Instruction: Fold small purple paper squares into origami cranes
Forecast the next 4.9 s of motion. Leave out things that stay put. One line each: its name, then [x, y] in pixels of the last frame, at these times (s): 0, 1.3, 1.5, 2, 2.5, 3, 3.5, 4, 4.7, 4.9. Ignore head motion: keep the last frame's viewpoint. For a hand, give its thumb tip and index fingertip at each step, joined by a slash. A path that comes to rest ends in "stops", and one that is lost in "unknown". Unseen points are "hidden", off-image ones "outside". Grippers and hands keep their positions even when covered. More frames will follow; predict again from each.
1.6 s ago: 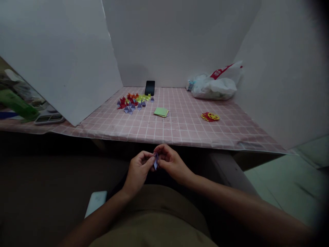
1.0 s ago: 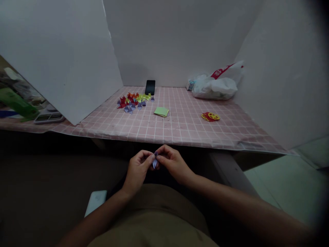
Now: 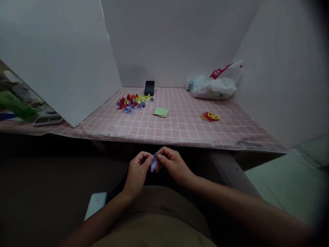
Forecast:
folded purple origami paper: [154, 163] [154, 166] [153, 165] [154, 165] [154, 166] [155, 167] [155, 169] [155, 172] [155, 153] [152, 152]
left hand: [154, 155]/[154, 161] [155, 156]/[155, 161] [154, 157]/[155, 161] [155, 158]/[154, 162] [156, 158]/[155, 162] [157, 159]/[156, 165] [158, 159]/[156, 165] [159, 164]/[157, 167] [156, 153]/[152, 149] [153, 151]/[150, 148]
right hand: [155, 155]/[157, 159] [154, 158]/[157, 161] [154, 158]/[158, 161] [155, 155]/[157, 161] [155, 157]/[157, 160] [157, 154]/[158, 161] [156, 156]/[158, 160] [154, 158]/[158, 163] [161, 150]/[164, 156] [160, 151]/[161, 157]

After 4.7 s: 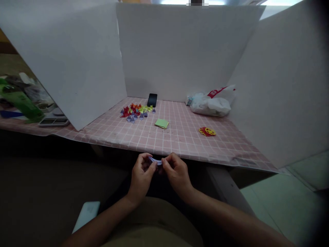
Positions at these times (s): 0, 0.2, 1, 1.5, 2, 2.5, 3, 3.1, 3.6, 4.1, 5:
left hand: [157, 162]/[152, 158] [154, 160]/[151, 157] [157, 166]/[155, 161] [154, 167]/[154, 165] [154, 167]/[151, 167] [155, 167]/[154, 162] [156, 167]/[155, 171] [155, 166]/[154, 168] [157, 168]/[157, 170] [156, 169]/[156, 169] [154, 168]/[152, 167]
right hand: [161, 159]/[164, 166] [161, 160]/[161, 166] [159, 165]/[159, 167] [160, 168]/[156, 169] [160, 169]/[155, 171] [159, 171]/[152, 171] [159, 173]/[151, 170] [159, 175]/[150, 170] [157, 165]/[161, 170] [157, 165]/[161, 170] [157, 170]/[158, 169]

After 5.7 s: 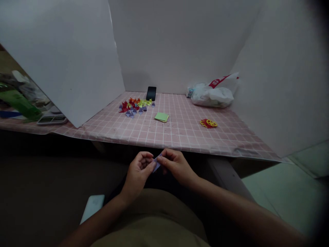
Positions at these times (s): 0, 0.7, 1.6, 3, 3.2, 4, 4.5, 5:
left hand: [158, 162]/[153, 158] [159, 162]/[159, 166] [155, 159]/[155, 166] [157, 160]/[154, 168] [152, 157]/[153, 165] [155, 161]/[154, 164] stops
right hand: [156, 158]/[161, 163] [157, 157]/[159, 164] [157, 158]/[159, 165] [157, 156]/[162, 163] [160, 152]/[164, 160] [157, 158]/[159, 159] stops

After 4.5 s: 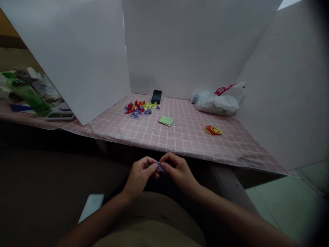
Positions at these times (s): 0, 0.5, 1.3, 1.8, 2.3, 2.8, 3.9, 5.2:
folded purple origami paper: [160, 167] [162, 172] [162, 175] [161, 174] [157, 167] [157, 166] [159, 166] [162, 162]
left hand: [159, 164]/[158, 166] [159, 164]/[158, 167] [159, 165]/[158, 168] [157, 162]/[157, 170] [151, 159]/[151, 165] [156, 162]/[155, 161] [160, 164]/[158, 170] [160, 164]/[161, 173]
right hand: [161, 164]/[161, 165] [160, 163]/[163, 168] [161, 164]/[163, 170] [159, 166]/[162, 171] [158, 163]/[160, 166] [159, 169]/[163, 173] [161, 163]/[163, 167] [162, 161]/[164, 165]

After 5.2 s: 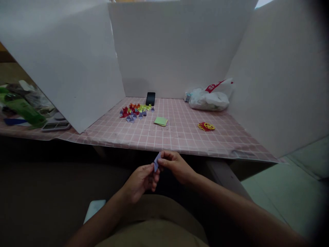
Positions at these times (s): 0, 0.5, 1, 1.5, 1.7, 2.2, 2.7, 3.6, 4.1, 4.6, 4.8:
folded purple origami paper: [157, 162] [154, 161] [157, 162] [155, 164] [157, 173] [157, 169] [158, 164] [155, 161] [153, 159] [154, 162] [153, 164]
left hand: [155, 164]/[157, 172] [155, 162]/[154, 167] [155, 162]/[157, 167] [155, 162]/[155, 167] [159, 168]/[157, 173] [158, 165]/[158, 171] [158, 166]/[156, 176] [156, 162]/[157, 167] [154, 159]/[154, 163] [157, 162]/[156, 167] [154, 162]/[154, 166]

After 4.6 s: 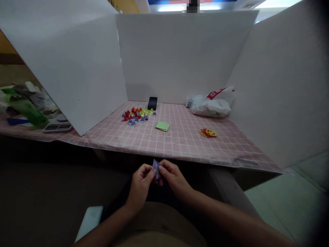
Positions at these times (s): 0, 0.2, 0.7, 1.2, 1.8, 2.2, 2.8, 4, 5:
left hand: [158, 169]/[157, 174] [155, 169]/[156, 173] [157, 171]/[157, 175] [156, 171]/[155, 174] [155, 174]/[157, 172] stops

